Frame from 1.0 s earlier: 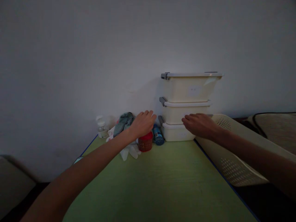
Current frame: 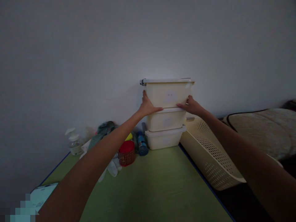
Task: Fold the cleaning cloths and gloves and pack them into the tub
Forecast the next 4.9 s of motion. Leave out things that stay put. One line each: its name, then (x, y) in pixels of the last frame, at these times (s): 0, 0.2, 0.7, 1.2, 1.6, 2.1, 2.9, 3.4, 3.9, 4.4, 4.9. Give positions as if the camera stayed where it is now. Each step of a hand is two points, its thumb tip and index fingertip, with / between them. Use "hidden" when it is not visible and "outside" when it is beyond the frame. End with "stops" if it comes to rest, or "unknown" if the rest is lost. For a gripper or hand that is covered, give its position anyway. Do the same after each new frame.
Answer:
cream plastic tub: (167, 94) (168, 94) (168, 95) (168, 95) (170, 94) (177, 91) (183, 114) (184, 136) (180, 163) (175, 172) (171, 175)
white lid with grey handle: (168, 80) (168, 80) (169, 80) (169, 80) (171, 78) (179, 70) (185, 87) (184, 107) (178, 133) (175, 144) (170, 148)
right hand: (177, 104)/(183, 98) (176, 104)/(181, 101) (177, 104)/(183, 103) (177, 103)/(183, 102) (178, 103)/(184, 100) (184, 101)/(194, 94) (191, 127)/(205, 118) (191, 147)/(204, 134) (190, 170)/(202, 157) (186, 180)/(197, 161) (183, 182)/(193, 160)

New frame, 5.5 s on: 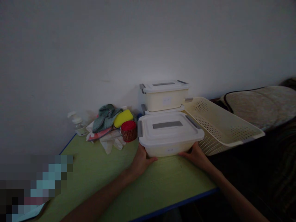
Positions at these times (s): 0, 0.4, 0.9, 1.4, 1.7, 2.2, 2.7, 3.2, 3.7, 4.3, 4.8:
left hand: (156, 157)/(148, 140) (156, 155)/(146, 138) (156, 153)/(149, 139) (142, 143)/(138, 139) (145, 124)/(139, 117) (147, 129)/(144, 119) (146, 129)/(144, 119) (145, 129)/(144, 120) (143, 129)/(142, 120) (142, 129)/(139, 118) (139, 129)/(137, 120)
right hand: (179, 151)/(186, 134) (179, 150)/(187, 133) (176, 148)/(189, 132) (198, 134)/(196, 129) (192, 116)/(187, 114) (191, 123)/(187, 116) stops

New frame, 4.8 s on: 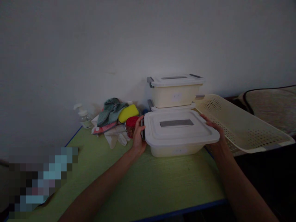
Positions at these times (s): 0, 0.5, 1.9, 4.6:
cream plastic tub: (178, 147) (178, 148) (178, 138) (178, 138)
white lid with grey handle: (177, 125) (178, 125) (180, 121) (177, 77)
left hand: (145, 126)/(143, 116) (144, 127)/(143, 117) (156, 146)/(150, 108) (153, 72)/(159, 78)
right hand: (205, 122)/(201, 116) (206, 120)/(200, 115) (219, 120)/(211, 117) unknown

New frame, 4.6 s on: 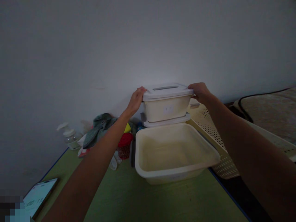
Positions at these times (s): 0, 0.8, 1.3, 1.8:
left hand: (141, 86)/(148, 91) (139, 90)/(144, 87) (141, 88)/(146, 88) (141, 94)/(140, 91)

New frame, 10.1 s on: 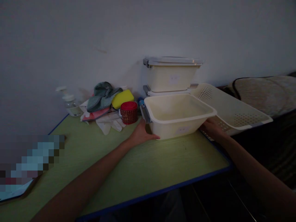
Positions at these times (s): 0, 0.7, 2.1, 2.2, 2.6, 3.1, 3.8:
cream plastic tub: (177, 117) (180, 116) (184, 115) stops
grey-green cloth: (102, 96) (102, 96) (102, 96) (102, 96) (107, 91) (111, 98) (111, 107)
left hand: (160, 137)/(154, 118) (161, 134)/(154, 120) (107, 120)/(99, 106) (106, 117)/(95, 102) (119, 112)/(116, 97) (117, 114)/(118, 115) (113, 104)/(115, 89)
right hand: (197, 119)/(190, 122) (197, 134)/(199, 139) (122, 136)/(119, 136) stops

